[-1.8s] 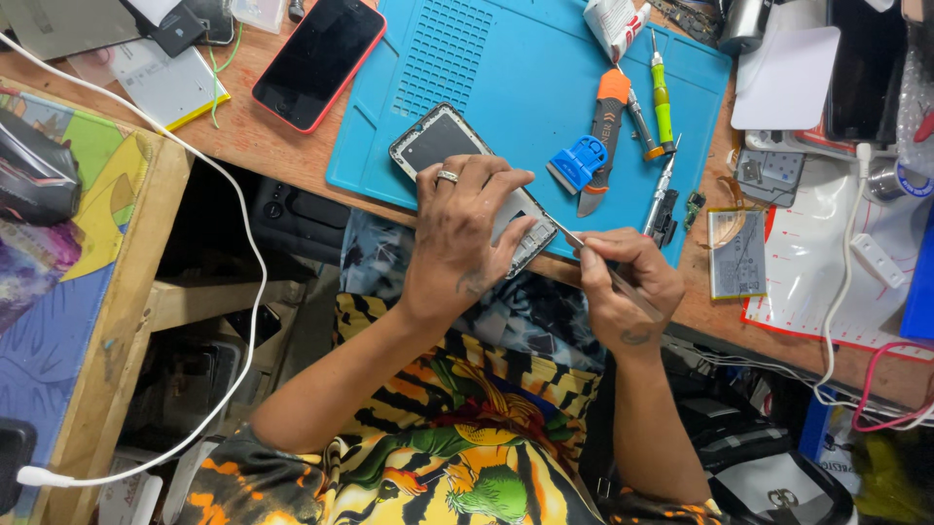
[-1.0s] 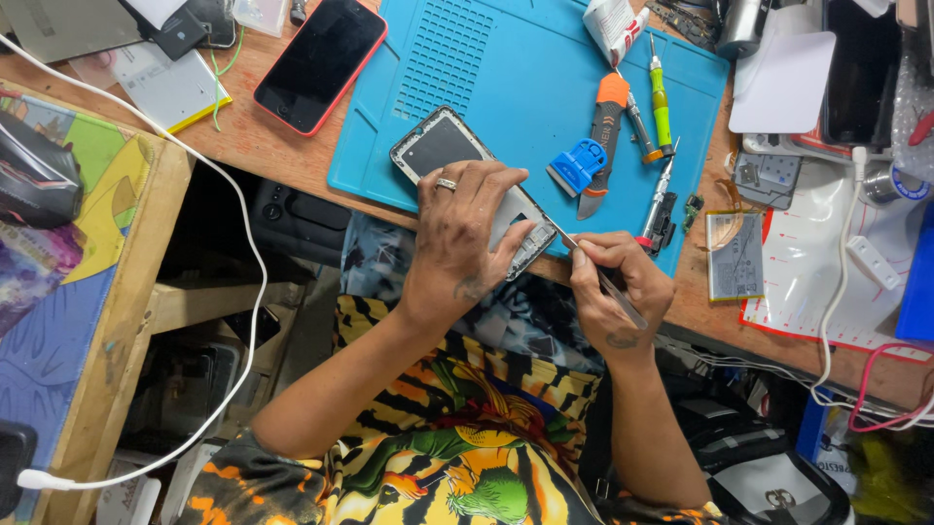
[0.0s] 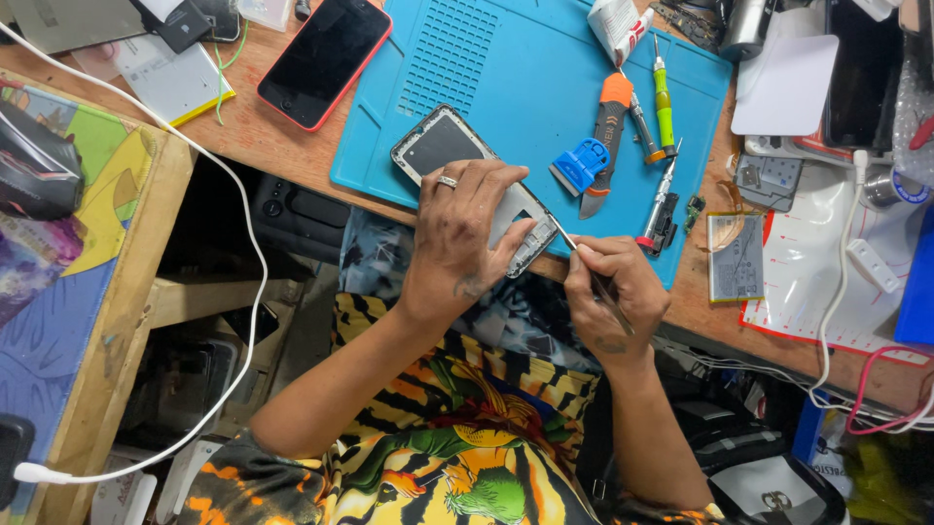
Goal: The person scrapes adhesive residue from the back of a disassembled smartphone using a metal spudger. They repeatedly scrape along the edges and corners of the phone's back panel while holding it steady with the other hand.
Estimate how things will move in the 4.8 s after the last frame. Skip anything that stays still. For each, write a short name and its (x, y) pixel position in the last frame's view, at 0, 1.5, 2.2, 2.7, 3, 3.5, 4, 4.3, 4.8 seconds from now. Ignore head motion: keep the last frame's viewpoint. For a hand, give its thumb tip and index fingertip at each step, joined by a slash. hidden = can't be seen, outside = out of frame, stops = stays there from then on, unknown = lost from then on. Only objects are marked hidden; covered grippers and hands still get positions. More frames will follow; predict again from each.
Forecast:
thin metal spudger: (591, 271) (593, 285) (596, 279) (592, 272) (609, 269) (605, 284) (577, 290) (575, 286) (601, 267)
left hand: (532, 225)/(521, 171) (526, 237)/(526, 181) (526, 238)/(525, 181) stops
right hand: (576, 248)/(583, 253) (576, 265)/(585, 268) (579, 260)/(583, 261) (572, 251)/(574, 249) (602, 260)/(606, 260) (593, 269)/(602, 270) (567, 263)/(573, 272) (560, 262)/(569, 267) (579, 259)/(582, 247)

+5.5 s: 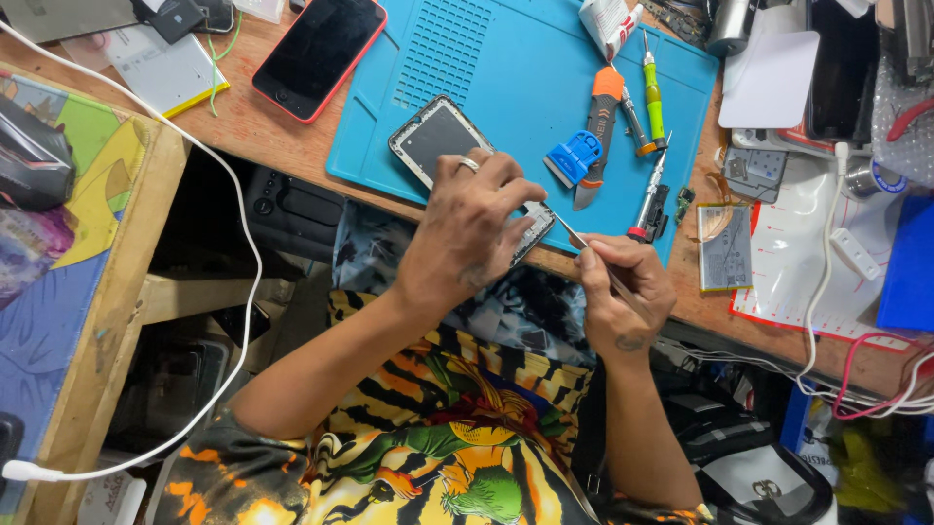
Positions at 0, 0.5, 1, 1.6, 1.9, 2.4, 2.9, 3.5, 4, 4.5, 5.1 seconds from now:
thin metal spudger: (597, 257) (593, 264) (601, 256) (617, 259) (597, 261) (595, 260) (597, 257) (600, 266) (592, 265) stops
left hand: (531, 227)/(542, 196) (533, 232)/(539, 186) (532, 231)/(539, 197) (537, 210)/(526, 210) (537, 208)/(528, 204) (531, 199)/(525, 202) (526, 199)/(527, 199) (536, 214)/(532, 209) (516, 203)/(524, 205) stops
right hand: (590, 252)/(595, 250) (576, 250)/(579, 246) (583, 246)/(584, 238) (602, 245)/(604, 245) (584, 248)/(587, 246) (577, 247)/(578, 242) (579, 249)/(583, 245) (586, 251)/(590, 253) (572, 250)/(575, 246) stops

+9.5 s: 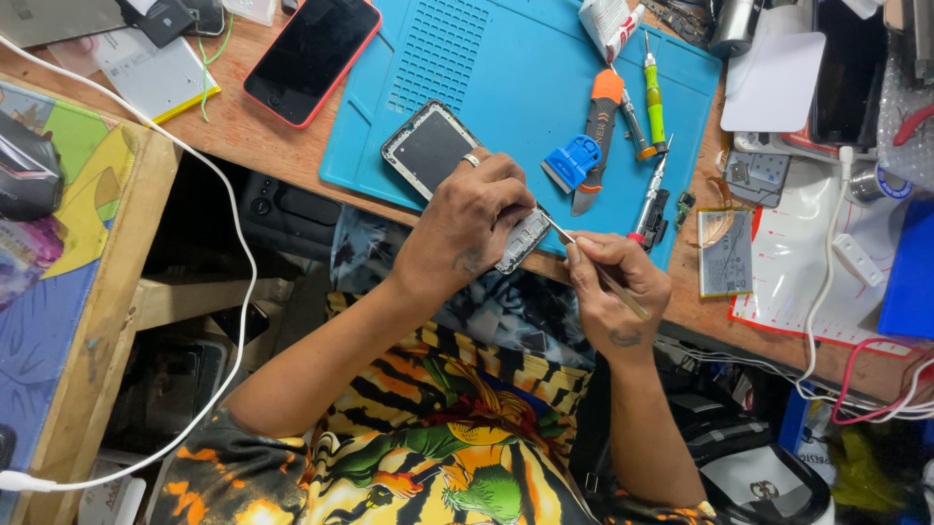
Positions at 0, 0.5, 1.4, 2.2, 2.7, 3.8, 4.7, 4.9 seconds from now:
thin metal spudger: (593, 261) (584, 263) (561, 269) (584, 265) (601, 256) (587, 258) stops
right hand: (574, 250)/(579, 246) (566, 249)/(572, 245) (546, 255)/(551, 251) (562, 253)/(568, 246) (583, 246)/(588, 242) (571, 249)/(577, 245) (560, 250)/(564, 241) (567, 247)/(573, 243)

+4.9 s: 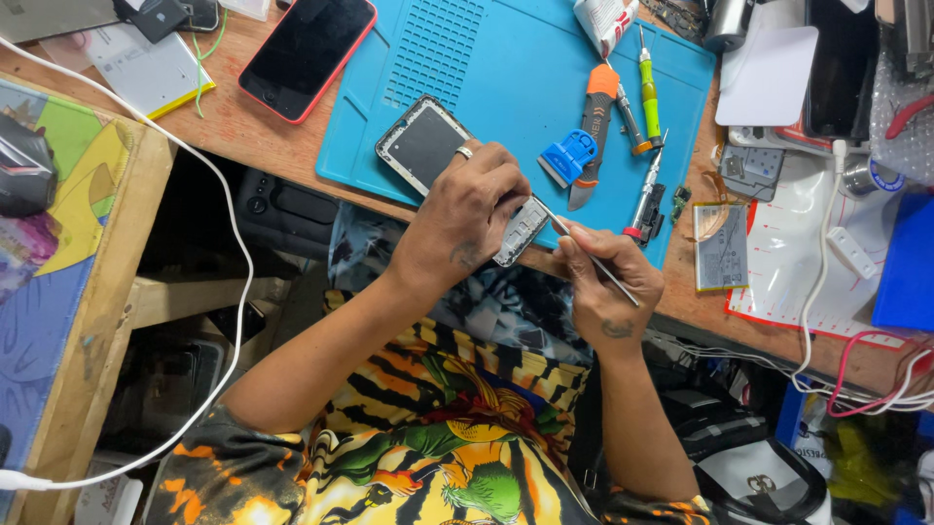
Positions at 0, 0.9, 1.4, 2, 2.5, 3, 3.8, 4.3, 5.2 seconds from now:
thin metal spudger: (587, 252) (575, 254) (576, 266) (577, 256) (586, 254) (596, 258) (579, 263) (577, 260) (564, 259)
left hand: (526, 196)/(520, 194) (524, 196)/(519, 194) (526, 196)/(518, 194) (523, 196)/(518, 194) (528, 197)/(524, 196) (533, 209)/(523, 202) (507, 190)/(512, 195) stops
right hand: (567, 242)/(573, 238) (556, 240)/(561, 236) (558, 242)/(561, 245) (552, 237)/(556, 232) (567, 242)/(575, 240) (582, 244)/(588, 246) (558, 243)/(562, 241) (556, 240)/(559, 240) (543, 231)/(555, 241)

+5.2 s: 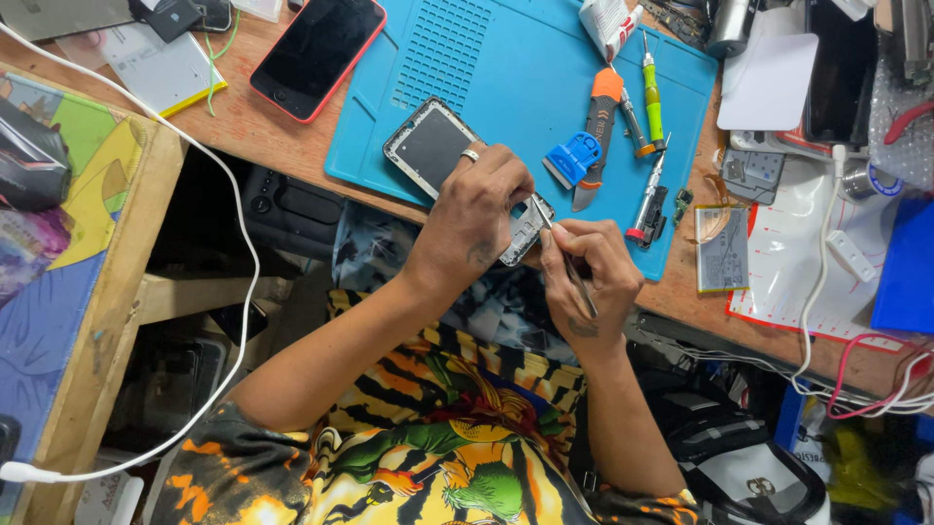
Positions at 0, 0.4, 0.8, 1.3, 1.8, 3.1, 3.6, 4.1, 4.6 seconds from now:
thin metal spudger: (566, 260) (574, 257) (575, 258) (595, 254) (577, 260) (585, 266) (584, 260) (578, 252) (579, 245)
left hand: (508, 194)/(517, 193) (514, 192)/(520, 191) (527, 195)/(535, 186) (525, 184)/(524, 187) (516, 184)/(517, 190) (509, 186)/(515, 190) (498, 184)/(514, 175) (516, 168)/(513, 165) (495, 163)/(489, 173)
right hand: (545, 232)/(557, 241) (552, 233)/(563, 241) (556, 237)/(566, 244) (579, 240)/(587, 243) (557, 239)/(564, 244) (570, 241)/(580, 252) (568, 240)/(576, 247) (556, 235)/(562, 231) (556, 226)/(559, 220)

